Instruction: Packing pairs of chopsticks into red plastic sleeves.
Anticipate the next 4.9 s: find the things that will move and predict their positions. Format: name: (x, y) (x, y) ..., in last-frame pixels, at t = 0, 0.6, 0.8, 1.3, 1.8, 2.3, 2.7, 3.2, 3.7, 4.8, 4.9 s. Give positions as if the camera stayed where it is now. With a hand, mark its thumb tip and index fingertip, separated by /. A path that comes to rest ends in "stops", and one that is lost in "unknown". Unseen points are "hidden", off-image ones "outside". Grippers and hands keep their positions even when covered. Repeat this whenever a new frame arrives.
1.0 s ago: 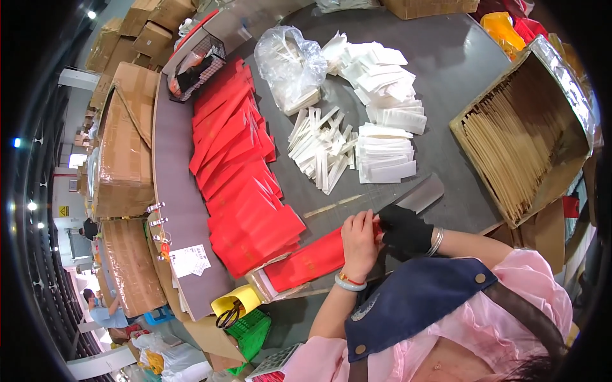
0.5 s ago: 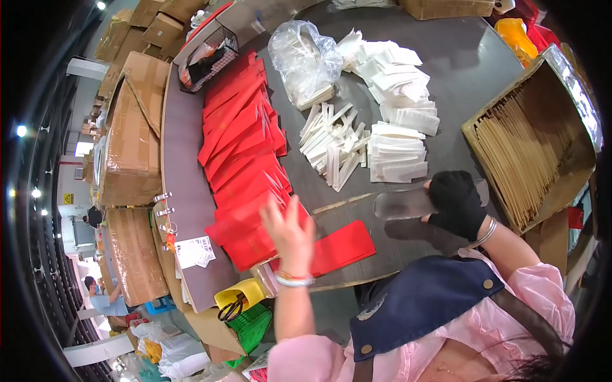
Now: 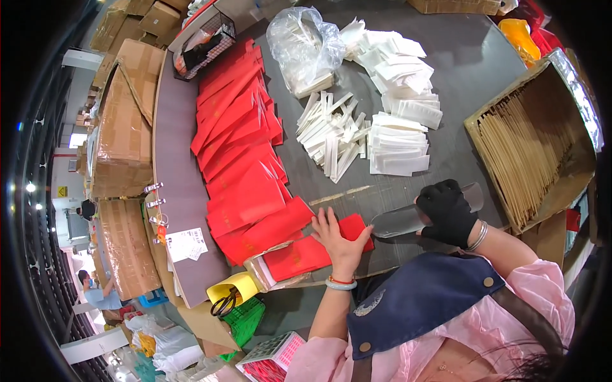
red plastic sleeve: (314, 250) (309, 252) (309, 252) (309, 252) (309, 252) (309, 252) (309, 252) (309, 252) (318, 248) (237, 186) (240, 187)
flat metal guide blade: (424, 214) (395, 217) (395, 217) (395, 217) (395, 217) (395, 217) (395, 217) (395, 217) (395, 217) (424, 195) (422, 195)
pair of wooden chopsticks: hidden hidden hidden hidden (541, 138) (467, 160) (456, 161) (419, 187) (395, 214) hidden hidden
narrow white paper packet: hidden (330, 162) (339, 163) (335, 164) (367, 172) (400, 180) stops
white folded napkin packet: (406, 166) (406, 166) (406, 166) (406, 166) (405, 166) (401, 189) (401, 212) (401, 212) (395, 216) hidden hidden
left hand: (369, 229)/(328, 209) (332, 174)/(326, 171) (336, 176)/(333, 175) (331, 186)/(328, 179) (384, 173)/(383, 162) (388, 204)/(382, 193) (379, 187)/(375, 181) (379, 216)/(378, 213) (382, 240)/(371, 212) (257, 185)/(249, 167) (314, 200)/(302, 185)
right hand: (422, 235)/(419, 203) (464, 184)/(468, 158) (516, 170)/(523, 155) (530, 171)/(532, 168) (537, 169)/(537, 163) (472, 184)/(470, 180) (470, 183)/(468, 181) (452, 193)/(448, 185) (424, 209)/(423, 202) (429, 215)/(433, 181) (428, 214)/(432, 181)

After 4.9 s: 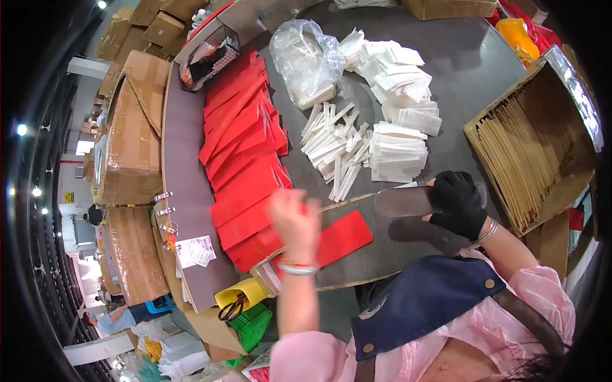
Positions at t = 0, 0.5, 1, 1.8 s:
red plastic sleeve: (330, 244) (317, 258) stops
flat metal guide blade: (426, 201) (426, 215) (403, 226) (407, 223)
left hand: (320, 206)/(309, 192) (369, 237)/(342, 221) (382, 206)/(376, 192) (386, 176)/(386, 172)
right hand: (431, 219)/(435, 186) (424, 234)/(422, 205) (418, 223)/(417, 196) (534, 178)/(537, 171)

